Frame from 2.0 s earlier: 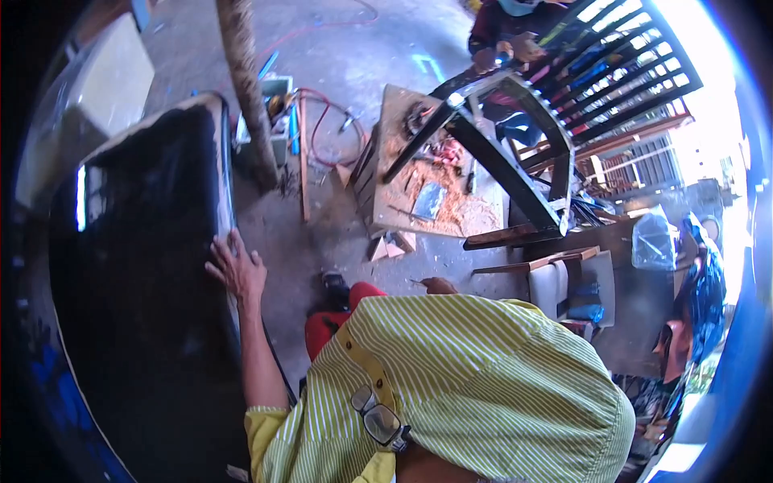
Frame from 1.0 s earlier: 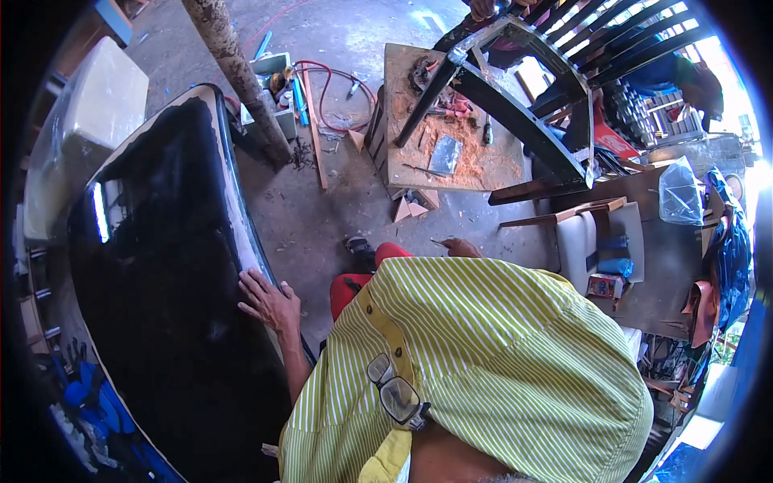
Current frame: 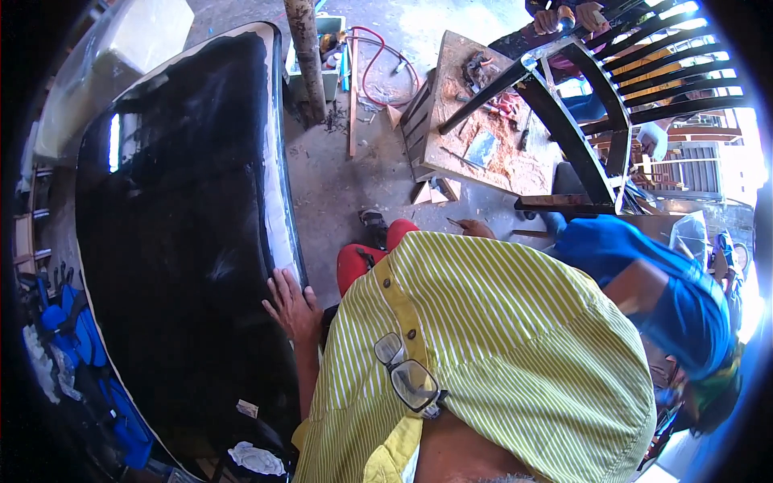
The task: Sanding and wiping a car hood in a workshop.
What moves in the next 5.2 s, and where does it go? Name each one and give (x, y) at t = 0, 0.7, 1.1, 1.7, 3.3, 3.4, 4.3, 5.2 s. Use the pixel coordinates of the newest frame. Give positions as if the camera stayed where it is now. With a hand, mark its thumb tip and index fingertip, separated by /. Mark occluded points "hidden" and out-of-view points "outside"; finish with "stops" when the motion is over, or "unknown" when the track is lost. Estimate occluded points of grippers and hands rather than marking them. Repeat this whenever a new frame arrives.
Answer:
dark sandpaper block: (455, 222) (451, 228) (447, 219) hidden (414, 171) (414, 168) (365, 89) (281, 50)
left hand: (306, 291)/(282, 271) (292, 291)/(276, 272) (280, 227)/(267, 207) (308, 318)/(290, 301) (288, 171)/(267, 157) unknown
right hand: (465, 233)/(455, 225) (460, 238)/(453, 229) (456, 227)/(449, 220) (458, 219)/(451, 213) (425, 178)/(419, 176) (423, 175)/(417, 173) (373, 98)/(358, 84) (304, 53)/(277, 57)

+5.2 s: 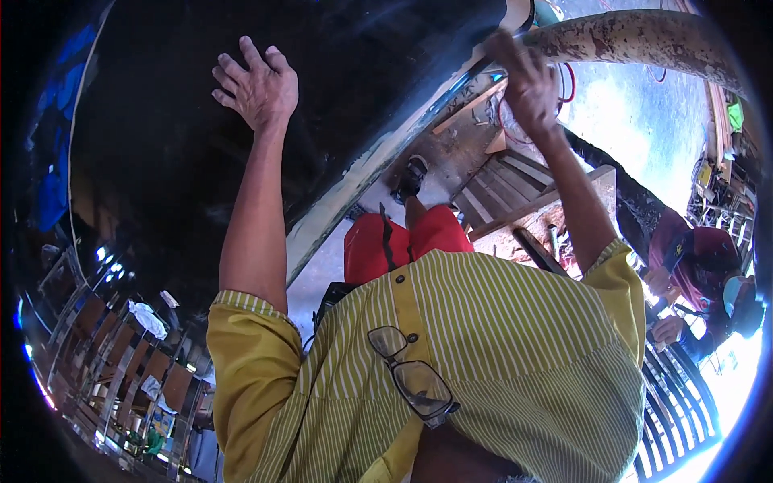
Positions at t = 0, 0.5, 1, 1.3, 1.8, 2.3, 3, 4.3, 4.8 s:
dark sandpaper block: (499, 47) (496, 38) (491, 36) (512, 10) (510, 24) outside (504, 8) outside (516, 171)
right hand: (512, 79)/(486, 49) (512, 72)/(489, 39) (511, 55)/(501, 21) (510, 41)/(509, 12) (505, 28)/(510, 9) (499, 11)/outside (499, 16)/outside outside (523, 168)/(514, 161)

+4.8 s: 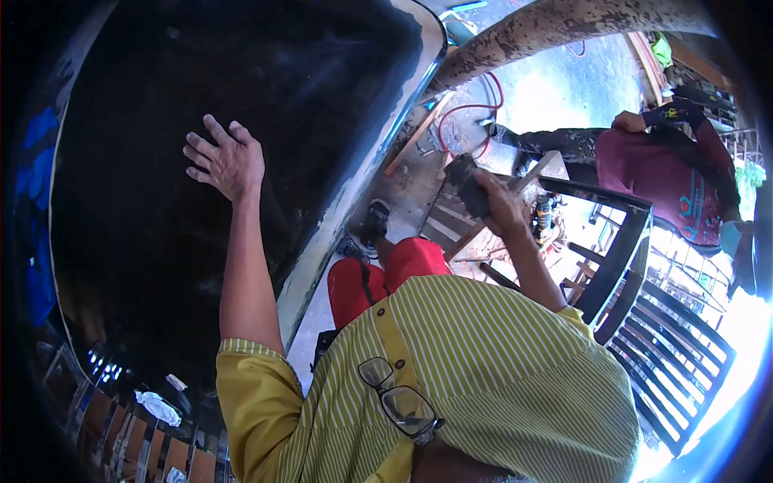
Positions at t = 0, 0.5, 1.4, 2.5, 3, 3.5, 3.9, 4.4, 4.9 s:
dark sandpaper block: (466, 184) (440, 115) (391, 5) (413, 20) outside outside outside outside outside
left hand: (235, 124)/(204, 117) (233, 122)/(202, 115) (180, 146)/(155, 147) (179, 142)/(154, 141) unknown
right hand: (471, 178)/(462, 176) (450, 140)/(443, 123) (393, 26)/(385, 7) (409, 33)/(405, 14) (387, 18)/(383, 0) (382, 13)/outside (376, 19)/(366, 0) outside outside

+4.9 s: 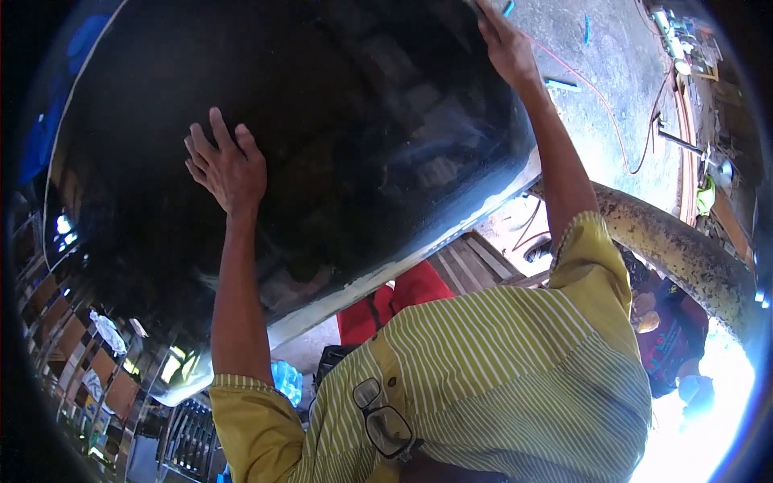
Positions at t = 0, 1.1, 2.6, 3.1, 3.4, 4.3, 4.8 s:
dark sandpaper block: (479, 6) (514, 40) outside (503, 21) (495, 12) (426, 275) (385, 271)
right hand: (489, 31)/(486, 8) (507, 44)/(524, 40) outside (488, 17)/(501, 14) (480, 19)/(501, 9) (421, 275)/(434, 249) (398, 257)/(407, 226)

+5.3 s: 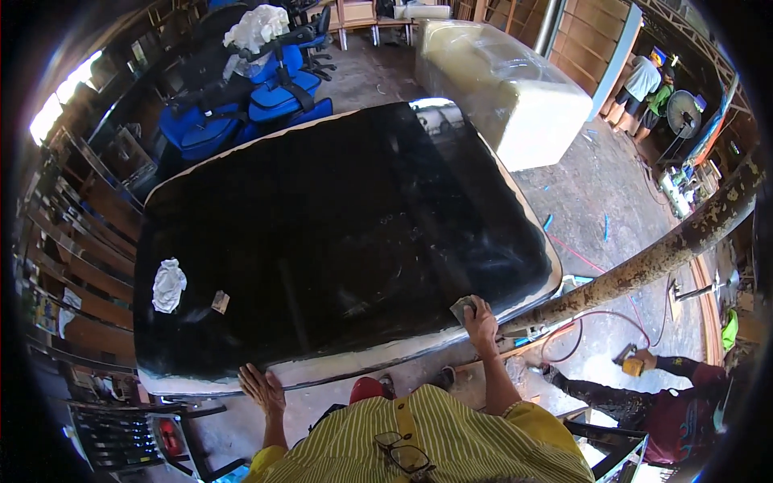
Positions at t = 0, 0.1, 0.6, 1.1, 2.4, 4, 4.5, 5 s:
dark sandpaper block: (465, 309) (465, 308) (463, 312) (356, 330) (325, 299) stops
white wiping cloth: (169, 285) (169, 285) (169, 285) (169, 285) (169, 285) (223, 299) (182, 401) (212, 380)
left hand: (274, 373)/(255, 361) (269, 371)/(248, 363) (287, 370)/(263, 360) (273, 382)/(252, 367) (202, 442)/(206, 449) (135, 367)/(136, 364) (142, 336)/(141, 333) (145, 339)/(143, 333)
right hand: (468, 307)/(475, 296) (469, 306)/(475, 296) (463, 307)/(469, 294) (373, 318)/(381, 303) (230, 280)/(229, 261) (226, 329)/(216, 318) (194, 412)/(189, 400) (216, 407)/(212, 394)

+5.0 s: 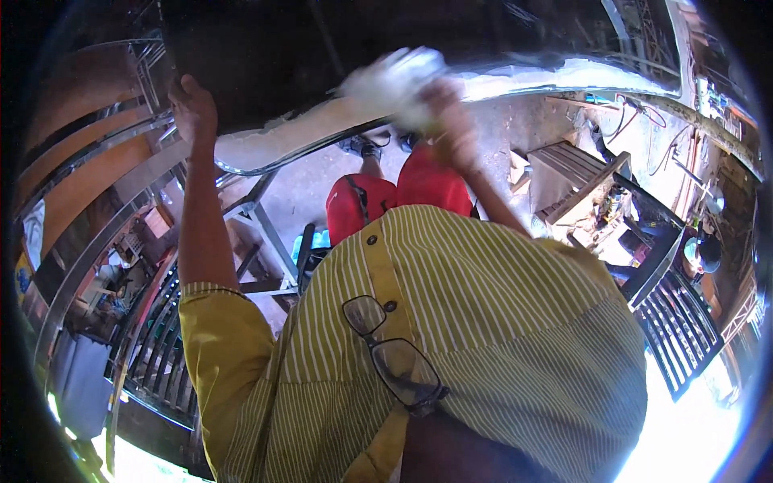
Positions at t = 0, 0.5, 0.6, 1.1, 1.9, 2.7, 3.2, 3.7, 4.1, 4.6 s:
white wiping cloth: (396, 85) (545, 36) (539, 31) (321, 63) (403, 40) (250, 160) (504, 211) (405, 155) (420, 113) (429, 99)
left hand: (195, 78)/(181, 77) (187, 78)/(174, 83) (187, 77)/(176, 83) (184, 79)/(170, 82) (192, 76)/(188, 68) (193, 70)/(187, 66) (190, 63)/(170, 68) (398, 169)/(388, 133) (425, 133)/(398, 108) (441, 116)/(408, 90)
right hand: (429, 130)/(423, 106) (551, 67)/(557, 51) (544, 54)/(553, 40) (334, 89)/(325, 53) (375, 66)/(399, 37) (265, 178)/(256, 164) (504, 223)/(511, 212) (463, 201)/(457, 158) (639, 231)/(629, 231) (610, 210)/(596, 166)

